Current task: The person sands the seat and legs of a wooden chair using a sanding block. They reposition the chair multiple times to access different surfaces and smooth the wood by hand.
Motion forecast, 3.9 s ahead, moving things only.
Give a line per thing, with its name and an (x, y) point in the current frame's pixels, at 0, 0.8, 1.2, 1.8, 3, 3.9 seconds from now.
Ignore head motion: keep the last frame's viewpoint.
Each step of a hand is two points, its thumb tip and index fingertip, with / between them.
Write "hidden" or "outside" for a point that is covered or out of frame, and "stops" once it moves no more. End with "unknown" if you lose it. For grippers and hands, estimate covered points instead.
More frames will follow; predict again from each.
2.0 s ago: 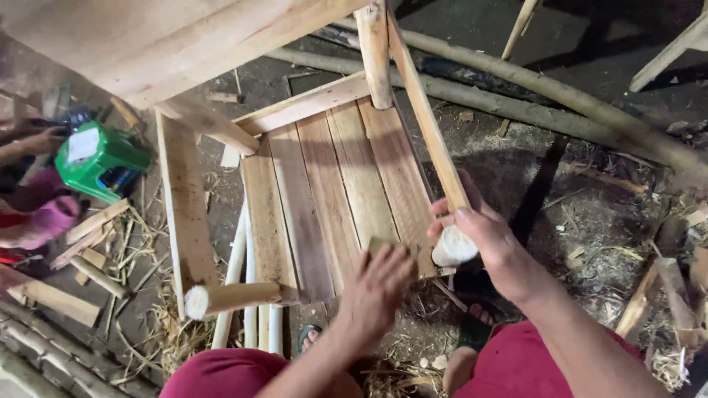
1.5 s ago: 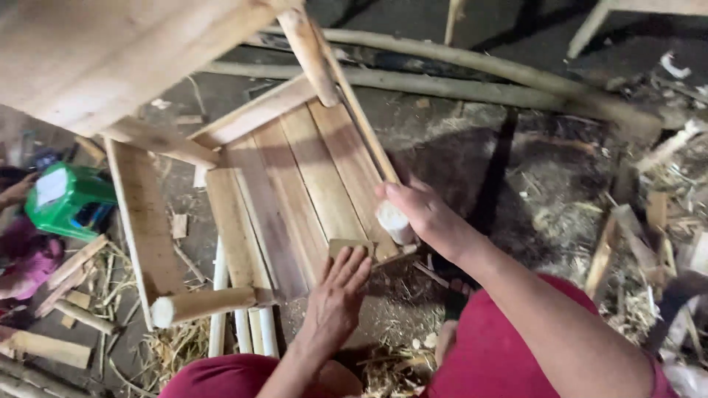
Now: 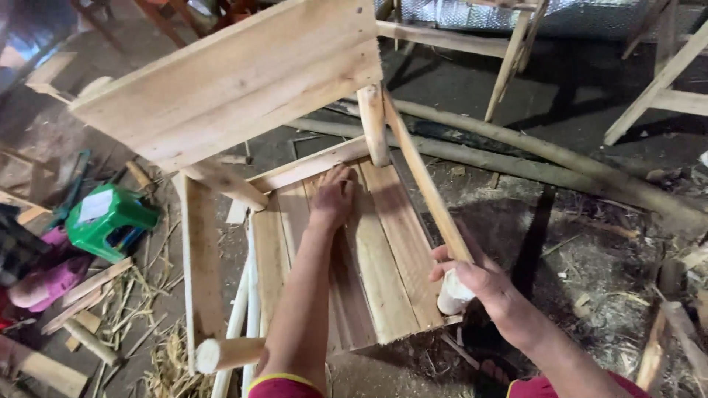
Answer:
brown sandpaper piece: (341, 171) (379, 305) hidden hidden (289, 251) hidden
left hand: (353, 186)/(350, 171) (399, 332)/(406, 312) (325, 288)/(331, 268) (352, 237)/(351, 221) (286, 267)/(284, 251) (242, 273)/(251, 261)
right hand: (462, 274)/(437, 240) (464, 266)/(449, 224) (470, 255)/(454, 228) (458, 264)/(448, 216) (485, 251)/(454, 236) (480, 240)/(445, 242)

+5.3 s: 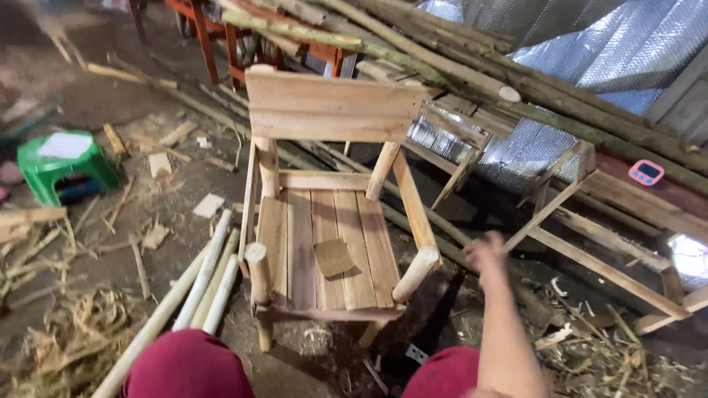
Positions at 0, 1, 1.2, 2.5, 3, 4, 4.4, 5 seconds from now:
small wooden armchair: (326, 227) (326, 227) (326, 227) (326, 217) (330, 213) (340, 213) stops
brown sandpaper piece: (334, 258) (327, 243) (323, 228) (284, 204) (292, 270) (366, 261) (367, 264) (361, 259)
left hand: (501, 394)/(509, 384) (290, 323)/(282, 330) (266, 300)/(252, 307) (264, 295)/(258, 271) (274, 294)/(256, 274) (284, 279)/(297, 277) (296, 338)/(274, 337) (298, 326)/(293, 334)
right hand: (480, 245)/(490, 235) (345, 261)/(327, 240) (332, 238)/(319, 224) (277, 208)/(285, 202) (283, 273)/(287, 272) (381, 280)/(365, 262) (383, 282)/(366, 264) (375, 279)/(360, 260)

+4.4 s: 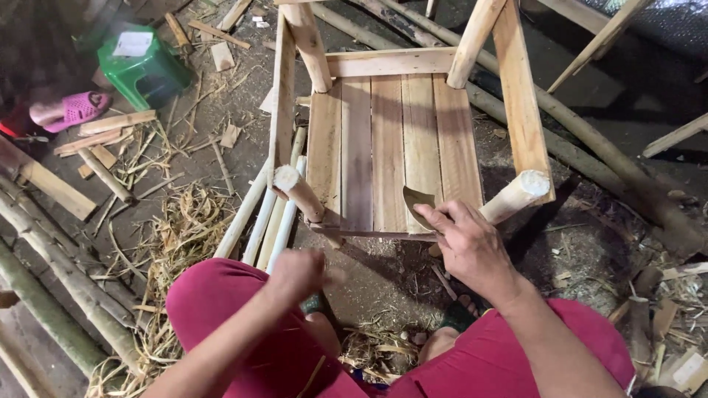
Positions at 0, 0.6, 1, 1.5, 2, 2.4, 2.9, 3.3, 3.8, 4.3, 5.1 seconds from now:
small wooden armchair: (389, 133) (389, 133) (389, 133) (389, 133) (389, 133) (389, 133) (389, 133) (394, 117) (439, 161) (410, 174) (386, 139)
brown sandpaper piece: (419, 206) (413, 196) (404, 194) (422, 181) (423, 185) (419, 192) (389, 235) (429, 123) hidden hidden (424, 146)
left hand: (337, 277)/(315, 273) (337, 268)/(332, 275) (321, 237)/(311, 232) (339, 261)/(335, 269) (325, 234)/(319, 233) (344, 260)/(346, 267) (380, 263)/(390, 223) (426, 144)/(441, 123) unknown
right hand: (441, 229)/(418, 207) (431, 221)/(411, 197) (425, 217)/(403, 197) (436, 200)/(421, 180) (438, 204)/(422, 186) (431, 211)/(411, 200) (409, 251)/(387, 256) (522, 142)/(515, 117) (509, 137)/(513, 121) (474, 154)/(477, 134) (496, 165)/(487, 146)

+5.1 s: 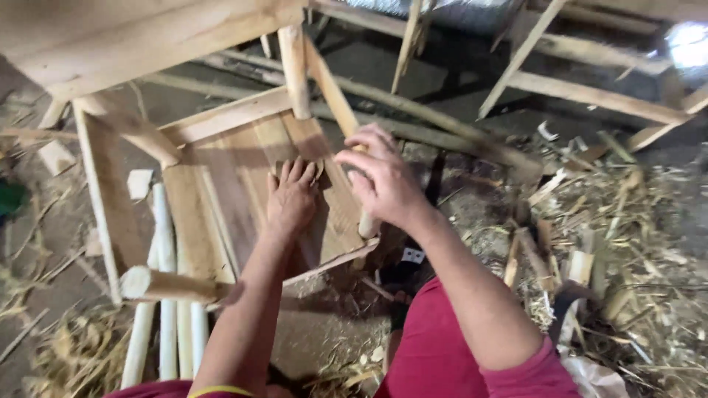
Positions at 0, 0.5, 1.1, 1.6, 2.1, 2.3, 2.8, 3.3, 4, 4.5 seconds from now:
small wooden armchair: (257, 182) (255, 170) (291, 137) (302, 177) (280, 171) (257, 176) (247, 177) (249, 170) (251, 168) (254, 188)
brown sandpaper piece: (299, 174) (303, 145) hidden hidden hidden (289, 205) (247, 131) (263, 147) (265, 130) (319, 240)
left hand: (321, 193)/(320, 169) (319, 166)/(321, 141) (328, 159)/(329, 148) unknown
right hand: (351, 172)/(336, 159) (359, 167)/(335, 161) (323, 165)/(311, 155) (322, 153)/(308, 158) (329, 169)/(317, 170) (333, 177)/(321, 170) (357, 177)/(336, 181) (357, 178)/(335, 180) (357, 179)/(337, 185) (360, 184)/(342, 191)

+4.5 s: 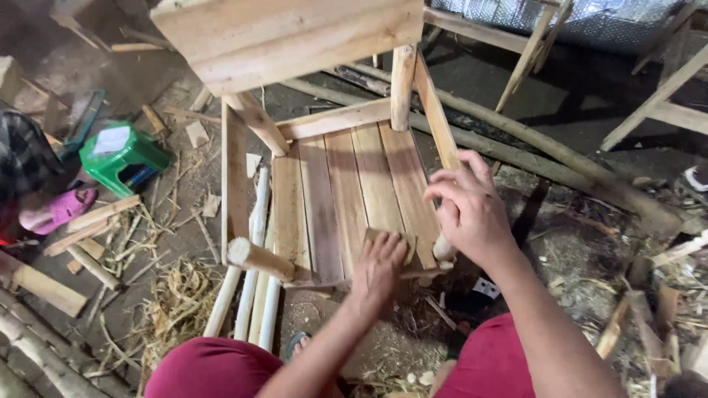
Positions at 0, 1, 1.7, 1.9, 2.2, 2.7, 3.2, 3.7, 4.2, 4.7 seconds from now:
small wooden armchair: (345, 182) (370, 169) (369, 172) (376, 167) (377, 158) (379, 157) (383, 161) (375, 166) (357, 170) (363, 160)
brown sandpaper piece: (389, 244) (387, 209) (429, 268) (410, 247) (385, 218) (363, 234) (390, 251) (423, 253) (455, 255) (368, 245)
left hand: (391, 249)/(397, 231) (399, 219)/(403, 214) (423, 279)/(427, 271) (403, 335)/(433, 330) (390, 235)/(403, 214) (371, 242)/(387, 216) (400, 266)/(406, 250) (453, 236)/(448, 200) (465, 267)/(477, 249) (368, 262)/(378, 238)
right hand: (449, 200)/(429, 202) (449, 195)/(431, 196) (458, 191)/(443, 198) (459, 192)/(443, 193) (459, 185)/(441, 192) (459, 182)/(442, 190) (461, 182)/(442, 187) (512, 173)/(468, 138) (506, 175)/(469, 139) (489, 189)/(466, 146)

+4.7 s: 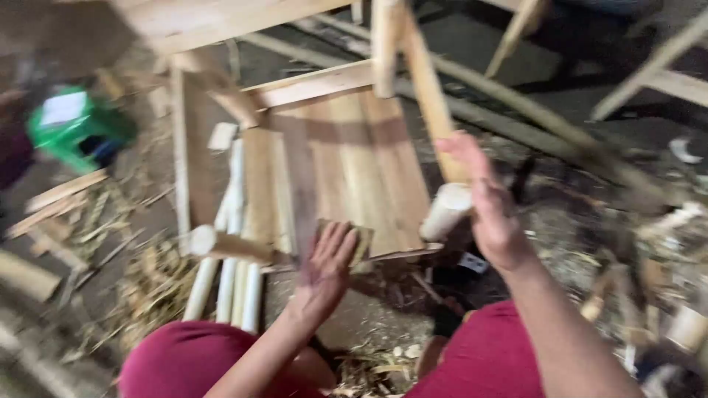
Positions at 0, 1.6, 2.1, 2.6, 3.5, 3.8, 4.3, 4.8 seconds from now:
small wooden armchair: (330, 155) (317, 165) (329, 166) (349, 171) (334, 165) (329, 160) (321, 171) (316, 169)
brown sandpaper piece: (346, 240) (323, 233) (352, 267) (363, 283) (255, 135) (258, 140) (297, 234) (293, 236)
left hand: (347, 258)/(357, 231) (323, 245)/(333, 224) (350, 281)/(369, 254) (364, 307)/(380, 295) (270, 143)/(265, 137) (272, 141)/(262, 135) (301, 231)/(303, 203) (303, 238)/(300, 235)
right hand: (479, 186)/(451, 132) (441, 209)/(422, 193) (443, 212)/(422, 198) (446, 211)/(428, 203) (444, 215)/(423, 203) (440, 212)/(420, 196) (446, 212)/(423, 197) (440, 210)/(421, 199)

